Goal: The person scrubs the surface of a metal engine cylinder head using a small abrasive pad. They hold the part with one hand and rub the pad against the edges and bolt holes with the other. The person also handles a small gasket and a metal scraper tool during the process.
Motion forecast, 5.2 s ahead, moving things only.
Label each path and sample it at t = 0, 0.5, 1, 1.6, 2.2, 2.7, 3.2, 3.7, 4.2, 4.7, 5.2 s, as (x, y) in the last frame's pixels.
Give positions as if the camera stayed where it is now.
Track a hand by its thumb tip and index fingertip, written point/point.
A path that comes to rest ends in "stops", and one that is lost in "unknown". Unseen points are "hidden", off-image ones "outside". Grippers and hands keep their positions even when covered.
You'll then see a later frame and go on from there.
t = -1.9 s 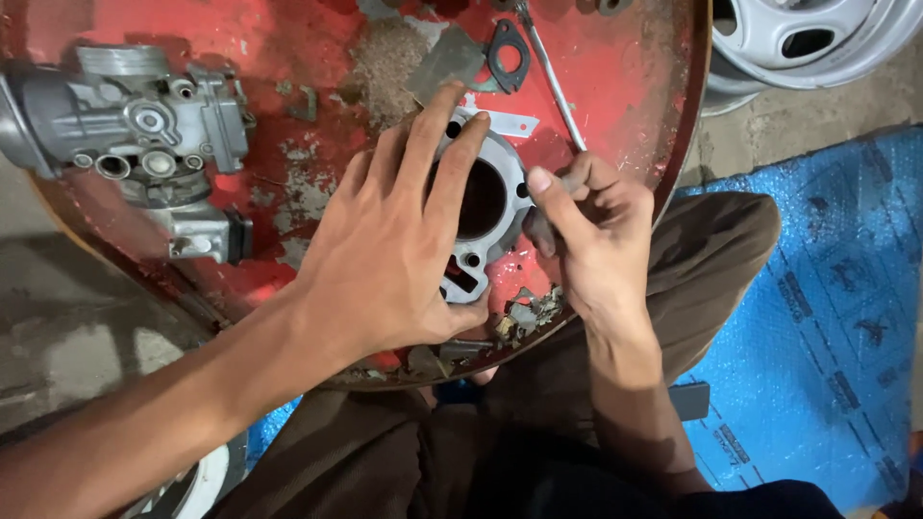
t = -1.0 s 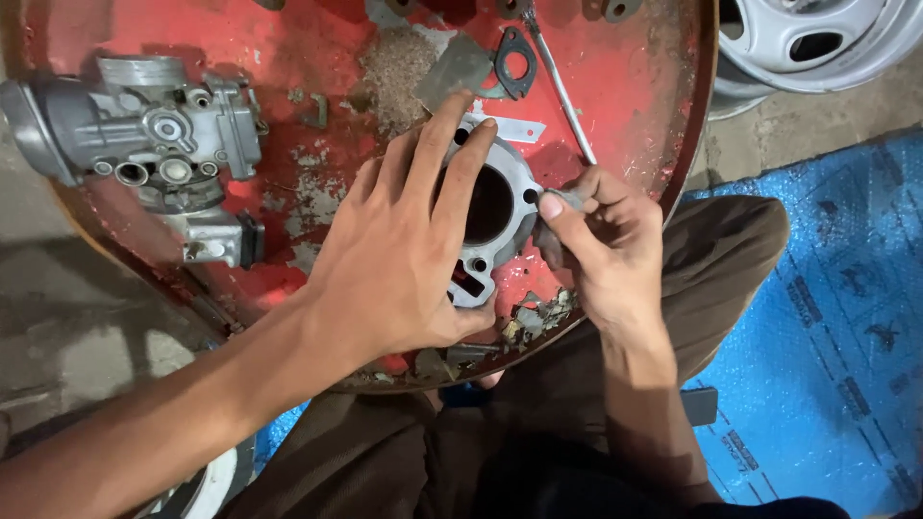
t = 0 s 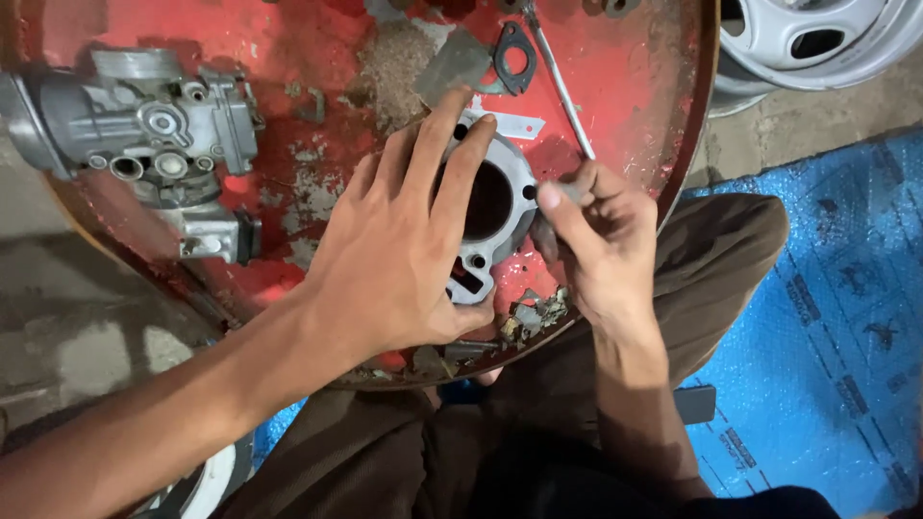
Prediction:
small grey abrasive pad: (564, 193) (566, 198) (566, 189) (569, 197) (560, 202) (596, 186) (560, 193) (547, 180) (526, 172) (539, 178) (556, 202)
right hand: (547, 194)/(574, 217) (551, 198)/(571, 219) (548, 180)/(572, 215) (551, 192)/(575, 220) (548, 198)/(569, 224) (608, 189)/(602, 205) (564, 197)/(575, 219) (544, 183)/(563, 207) (526, 172)/(565, 211) (537, 180)/(564, 204) (554, 205)/(562, 217)

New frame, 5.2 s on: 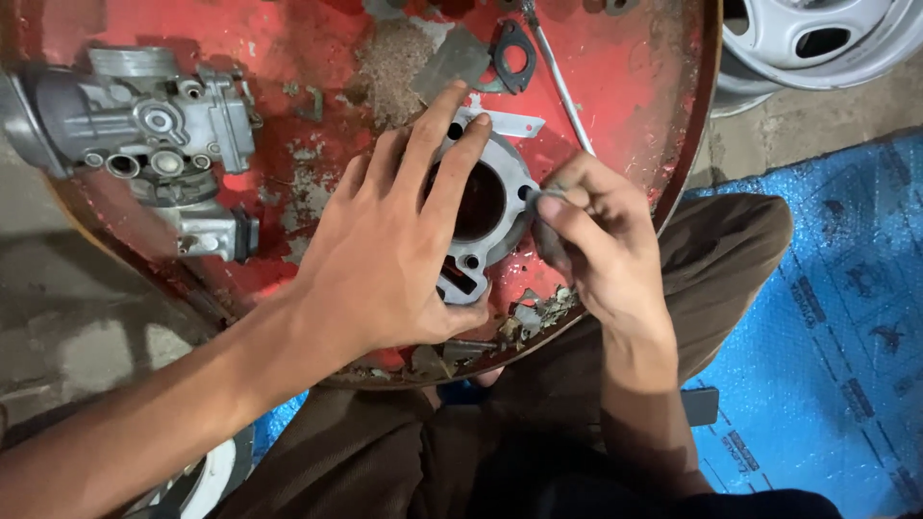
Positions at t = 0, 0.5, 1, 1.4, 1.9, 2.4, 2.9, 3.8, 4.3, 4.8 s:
small grey abrasive pad: (549, 202) (536, 202) (532, 204) (529, 207) (526, 211) (533, 203) (531, 187) (532, 207) (533, 173) (536, 209)
right hand: (547, 205)/(555, 216) (534, 207)/(554, 208) (522, 213)/(548, 213) (520, 216)/(545, 213) (517, 218)/(547, 218) (517, 200)/(545, 217) (514, 185)/(539, 199) (518, 204)/(561, 188) (516, 172)/(555, 170) (520, 214)/(559, 208)

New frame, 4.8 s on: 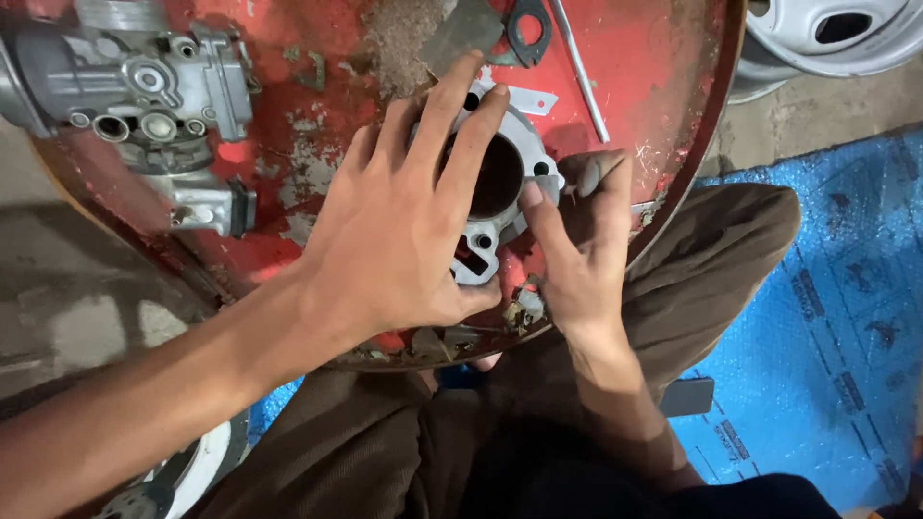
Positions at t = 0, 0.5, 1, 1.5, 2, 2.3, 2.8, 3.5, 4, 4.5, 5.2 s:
small grey abrasive pad: (547, 189) (548, 174) (542, 135) (546, 165) (535, 213) (541, 206) (531, 214) (520, 228) (539, 205) (544, 195) (514, 223)
left hand: (490, 272)/(497, 86) (494, 262)/(495, 84) (497, 264)/(499, 88) (492, 270)/(495, 88) (489, 272)/(495, 88) (488, 273)/(497, 88) (483, 277)/(490, 88) (454, 272)/(491, 90) (487, 274)/(488, 84) (484, 281)/(490, 83) (480, 278)/(482, 76)
right hand: (529, 194)/(571, 188) (531, 177)/(572, 154) (528, 131)/(570, 128) (532, 168)/(555, 137) (523, 214)/(578, 185) (528, 205)/(587, 160) (522, 213)/(593, 157) (508, 233)/(552, 208) (523, 209)/(575, 173) (532, 193)/(588, 169) (502, 226)/(561, 191)

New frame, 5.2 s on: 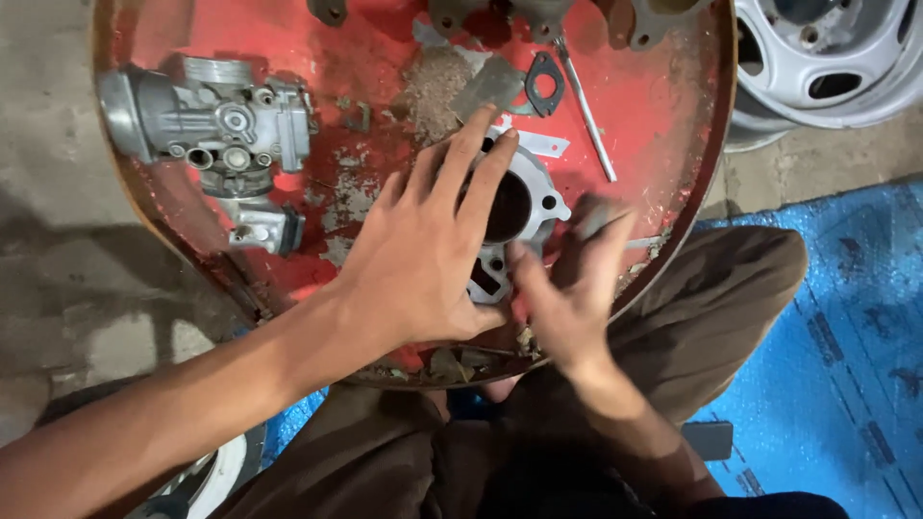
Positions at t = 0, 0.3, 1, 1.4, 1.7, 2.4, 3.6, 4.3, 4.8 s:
small grey abrasive pad: (529, 251) (535, 244) (531, 249) (579, 250) (543, 236) (530, 244) (520, 257) (532, 245) (541, 234)
left hand: (497, 300)/(505, 127) (522, 294)/(503, 131) (500, 302)/(506, 136) (504, 302)/(508, 136) (509, 298)/(507, 135) (504, 297)/(507, 135) (506, 303)/(511, 139) (510, 296)/(508, 134) (501, 307)/(509, 137)
right hand: (518, 253)/(572, 223) (528, 245)/(582, 222) (519, 253)/(548, 245) (581, 254)/(623, 254) (567, 249)/(561, 241) (527, 256)/(525, 249) (527, 269)/(515, 251) (566, 262)/(545, 237) (562, 244)/(550, 217)

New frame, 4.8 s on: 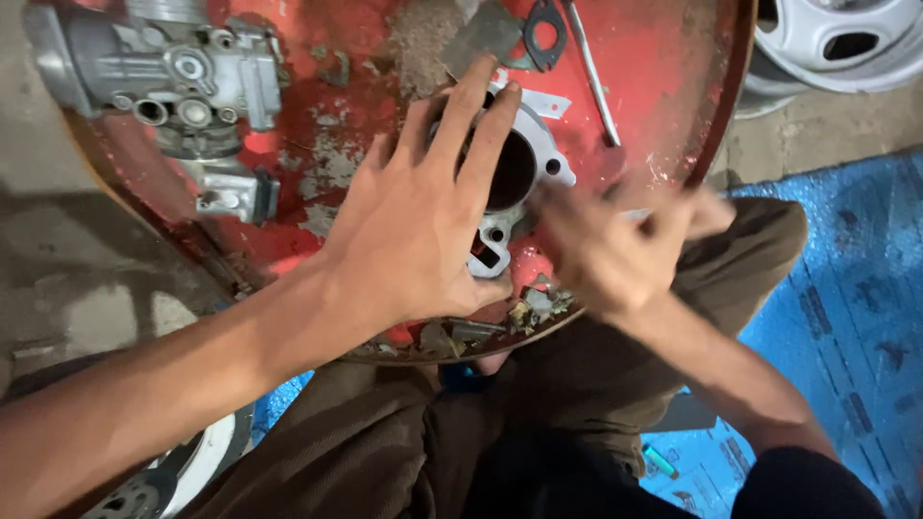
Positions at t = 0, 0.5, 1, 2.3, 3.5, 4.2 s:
small grey abrasive pad: (539, 198) (547, 180) (545, 179) (524, 214) (540, 202) (544, 182)
right hand: (563, 209)/(549, 179) (564, 193)/(546, 167) (573, 180)/(540, 170) (535, 237)/(520, 211) (526, 203)/(534, 193) (570, 174)/(541, 170)

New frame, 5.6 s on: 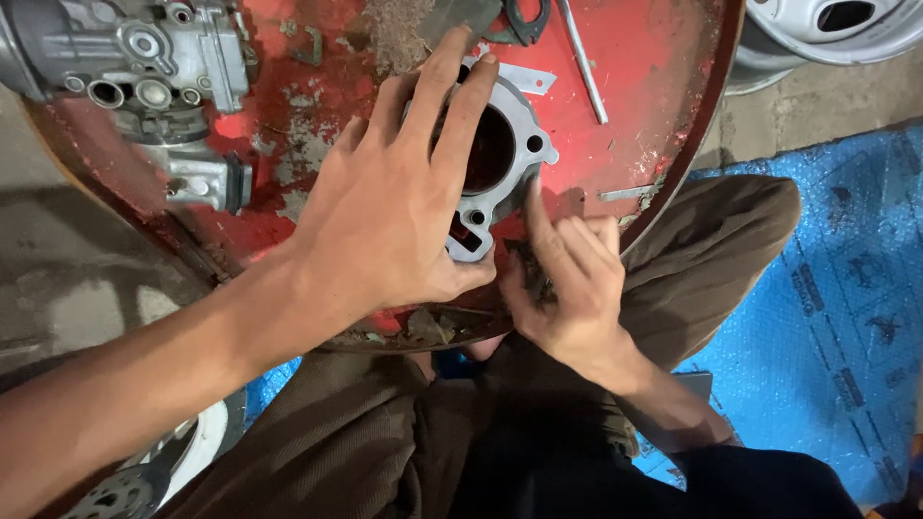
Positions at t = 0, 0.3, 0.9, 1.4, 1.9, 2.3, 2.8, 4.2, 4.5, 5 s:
small grey abrasive pad: hidden hidden (537, 246) (574, 147) (550, 150) (552, 143) (556, 147) (544, 188) (512, 217) (508, 214)
left hand: (478, 254)/(488, 56) (475, 257)/(486, 56) (481, 260)/(487, 53) (481, 256)/(487, 56) (487, 260)/(488, 57) (488, 254)/(493, 63) (488, 257)/(491, 65) (494, 278)/(496, 66) (501, 276)/(502, 58) (490, 259)/(493, 70)
right hand: (517, 258)/(529, 184) (508, 298)/(510, 208) (546, 250)/(581, 197) (585, 167)/(584, 154) (554, 170)/(547, 154) (563, 160)/(549, 143) (565, 164)/(552, 148) (562, 202)/(551, 196) (524, 240)/(505, 224) (514, 222)/(501, 231)

